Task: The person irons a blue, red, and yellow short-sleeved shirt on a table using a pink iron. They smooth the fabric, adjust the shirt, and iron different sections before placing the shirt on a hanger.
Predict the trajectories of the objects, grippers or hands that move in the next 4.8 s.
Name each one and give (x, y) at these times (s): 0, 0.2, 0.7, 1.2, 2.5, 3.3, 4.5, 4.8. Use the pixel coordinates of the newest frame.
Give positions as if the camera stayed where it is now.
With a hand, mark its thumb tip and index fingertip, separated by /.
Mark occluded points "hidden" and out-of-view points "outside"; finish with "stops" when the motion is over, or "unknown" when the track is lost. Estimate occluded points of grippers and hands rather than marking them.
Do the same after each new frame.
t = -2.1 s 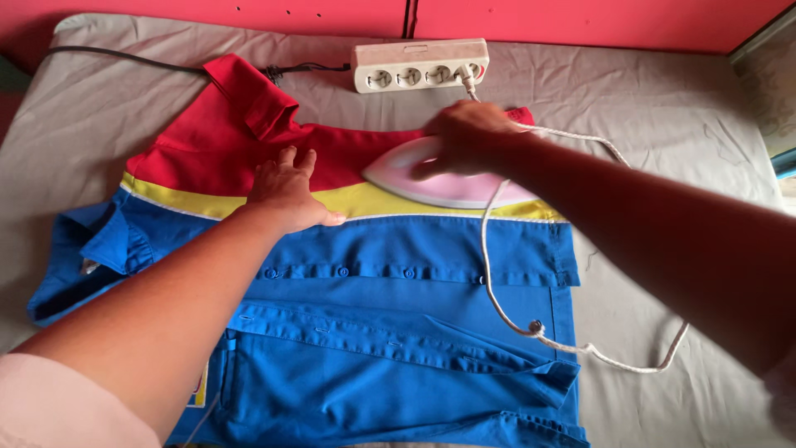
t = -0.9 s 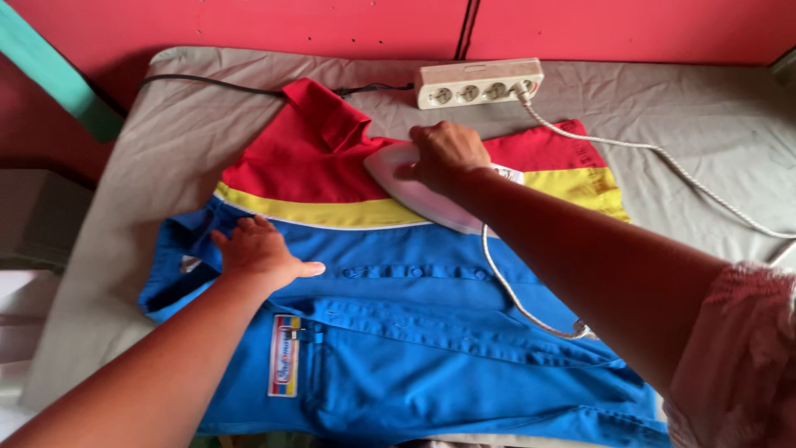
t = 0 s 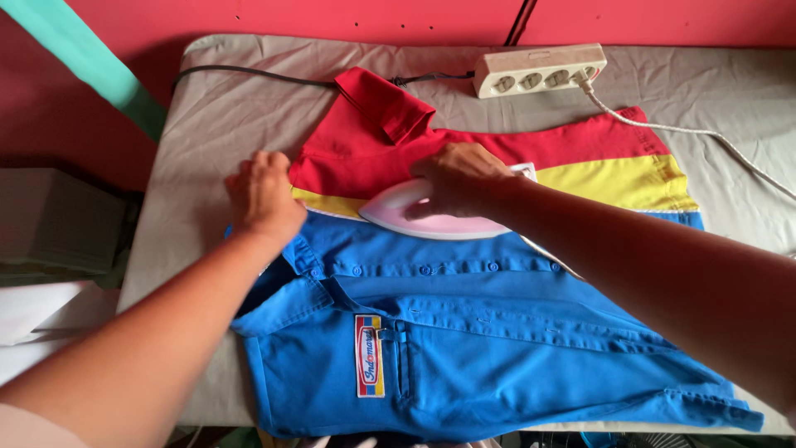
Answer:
pink and white iron: (442, 208) (426, 188) (390, 202) (400, 234) (438, 235) (433, 244) (443, 229) (522, 217)
blue, red and yellow shirt: (454, 268) (459, 273) (452, 270) (453, 268) (444, 265) (452, 273) (456, 261) (469, 261)
left hand: (305, 200)/(285, 167) (300, 206)/(275, 181) (284, 199)/(271, 194) (280, 205)/(262, 198) (278, 244)/(272, 242) (289, 254)/(284, 255) (291, 250)/(282, 251) (287, 235)/(293, 233)
right hand: (412, 215)/(426, 186) (385, 189)/(403, 162) (360, 206)/(379, 182) (371, 253)/(377, 214) (414, 256)/(414, 224) (409, 264)/(412, 227) (422, 247)/(426, 214) (493, 223)/(501, 180)

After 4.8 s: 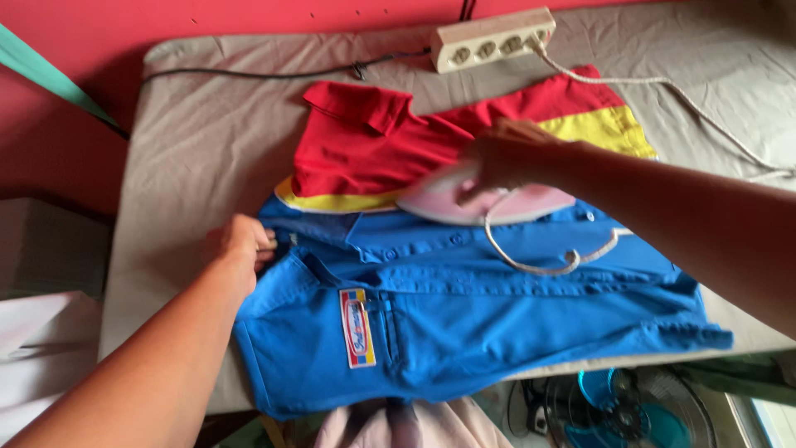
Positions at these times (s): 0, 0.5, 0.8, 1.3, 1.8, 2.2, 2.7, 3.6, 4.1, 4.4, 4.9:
pink and white iron: (488, 193) (562, 113) (592, 169) (616, 172) (522, 196) (535, 195) (645, 175) (635, 150) (675, 144) (645, 156) (599, 156)
blue, red and yellow shirt: (448, 246) (442, 257) (441, 250) (435, 249) (429, 259) (437, 246) (437, 246) (437, 246) (437, 246) (437, 246) (406, 264)
left hand: (262, 236)/(268, 233) (227, 221)/(217, 222) (217, 215)/(187, 212) (275, 130)/(261, 127) (267, 216)/(252, 201) (315, 217)/(303, 197) (319, 245)/(342, 231) (463, 225)/(481, 178) (459, 230)/(476, 171) (447, 196)/(443, 169) (353, 117)/(335, 125)
right hand: (460, 202)/(464, 160) (536, 111)/(556, 99) (571, 176)/(583, 150) (601, 190)/(605, 150) (512, 207)/(512, 177) (517, 209)/(523, 181) (628, 195)/(630, 165) (610, 157)/(620, 130) (637, 136)/(660, 117) (617, 155)/(630, 129) (586, 158)/(594, 134)

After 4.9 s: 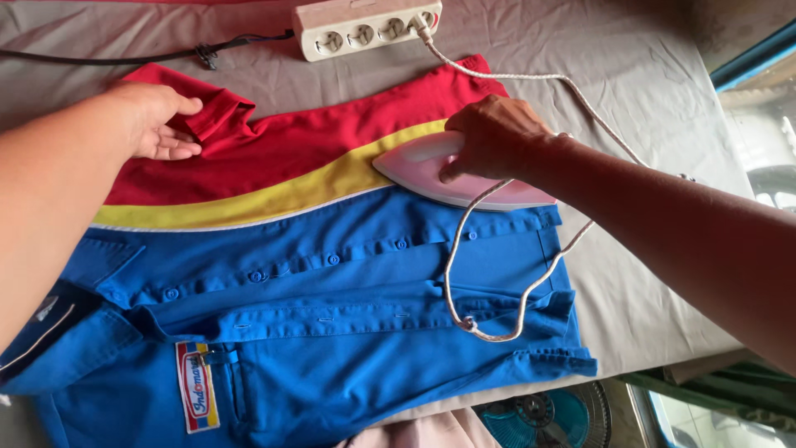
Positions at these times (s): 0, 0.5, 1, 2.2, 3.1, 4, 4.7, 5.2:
pink and white iron: (464, 171) (357, 177) (288, 181) (104, 227) (92, 259) (396, 243) (495, 178) (470, 127)
blue, red and yellow shirt: (305, 264) (323, 270) (319, 274) (302, 267) (288, 272) (304, 271) (344, 268) (344, 268)
left hand: (197, 109)/(180, 117) outside/(175, 1) (121, 188)/(103, 182) (84, 231)/(74, 230) (82, 240)/(52, 229) (88, 227)/(59, 217) (299, 250)/(245, 178) (301, 252)/(242, 180)
right hand: (448, 174)/(461, 142) (373, 186)/(387, 154) (314, 177)/(340, 146) (174, 213)/(192, 175) (162, 235)/(182, 199) (425, 220)/(441, 181) (449, 171)/(471, 135) (426, 128)/(440, 98)

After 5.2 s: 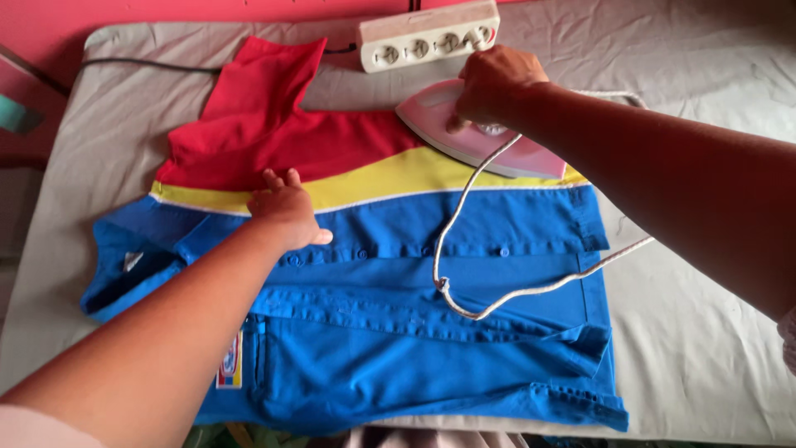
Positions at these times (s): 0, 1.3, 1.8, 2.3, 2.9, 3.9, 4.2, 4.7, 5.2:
pink and white iron: (483, 128) (706, 179) (665, 163) (657, 212) (657, 212) (657, 212) (690, 151) (564, 309) outside
blue, red and yellow shirt: (358, 254) (358, 254) (355, 261) (374, 248) (363, 250) (354, 216) (356, 251) stops
left hand: (329, 241)/(289, 170) (228, 331)/(245, 293) (194, 310)/(209, 289) (187, 273)/(188, 253) (170, 362)/(131, 359) (117, 274)/(42, 281) (158, 305)/(148, 299) (312, 354)/(319, 302) (331, 372)/(315, 297)
right hand: (457, 134)/(477, 106) (755, 113)/(775, 102) (696, 126)/(717, 115) (595, 296)/(598, 281) (580, 419)/(574, 390) (608, 243)/(642, 227) (688, 113)/(736, 105) (620, 224)/(651, 197) (430, 342)/(451, 310)

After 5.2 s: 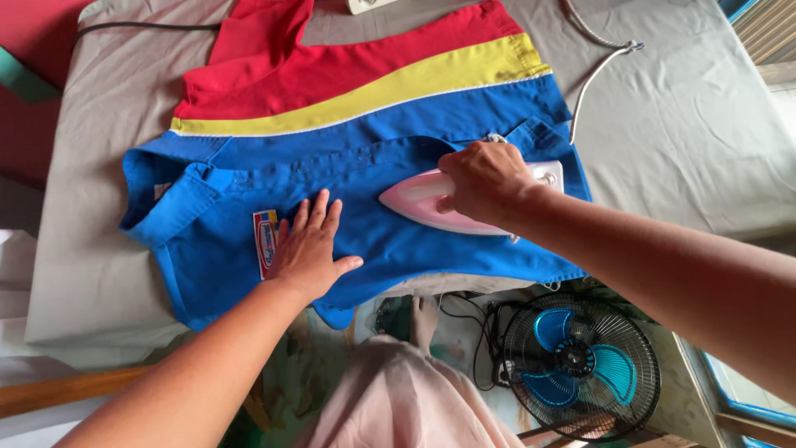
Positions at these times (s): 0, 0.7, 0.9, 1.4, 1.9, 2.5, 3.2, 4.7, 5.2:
pink and white iron: (470, 199) (718, 56) outside outside (578, 204) (559, 214) (664, 147) (510, 193) (435, 235)
blue, red and yellow shirt: (354, 162) (354, 162) (354, 162) (391, 168) (364, 154) stops
left hand: (360, 260)/(336, 197) (384, 254)/(391, 199) (441, 239)/(443, 204) (544, 83)/(540, 105) (429, 161)/(438, 156) (541, 143)/(544, 117) (491, 127)/(487, 125) (292, 284)/(260, 205) (249, 293)/(218, 223)
right hand: (445, 207)/(457, 179) (419, 271)/(429, 237) (480, 225)/(491, 198) (746, 151)/(774, 133) (505, 236)/(526, 220) (501, 250)/(519, 236) (557, 196)/(567, 171) (492, 188)/(502, 159) (436, 230)/(442, 204)

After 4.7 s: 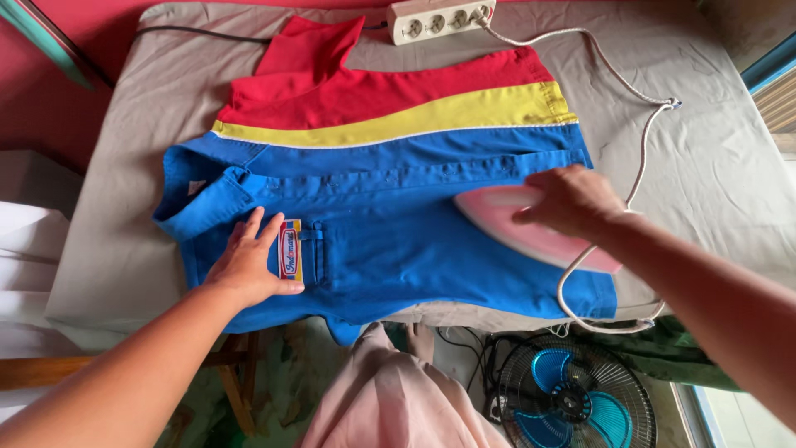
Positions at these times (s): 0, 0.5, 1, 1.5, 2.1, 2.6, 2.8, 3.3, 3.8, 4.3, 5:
pink and white iron: (537, 227) (473, 250) (455, 251) (398, 256) (453, 227) (530, 221) (496, 220) (503, 228) (491, 234) (422, 267) (409, 231)
left hand: (300, 292)/(279, 211) (256, 296)/(236, 224) (265, 288)/(259, 232) (276, 295)/(262, 229) (261, 288)/(252, 226) (237, 162)/(194, 163) (244, 157)/(202, 170) (219, 173)/(191, 178) (276, 262)/(270, 238) (239, 302)/(214, 253) (235, 299)/(219, 232)
right hand: (508, 221)/(519, 195) (449, 255)/(457, 231) (426, 241)/(444, 223) (363, 249)/(386, 235) (423, 218)/(443, 197) (508, 216)/(523, 198) (479, 223)/(491, 204) (488, 229)/(500, 210) (466, 234)/(480, 214) (392, 265)/(411, 244) (382, 230)/(398, 205)

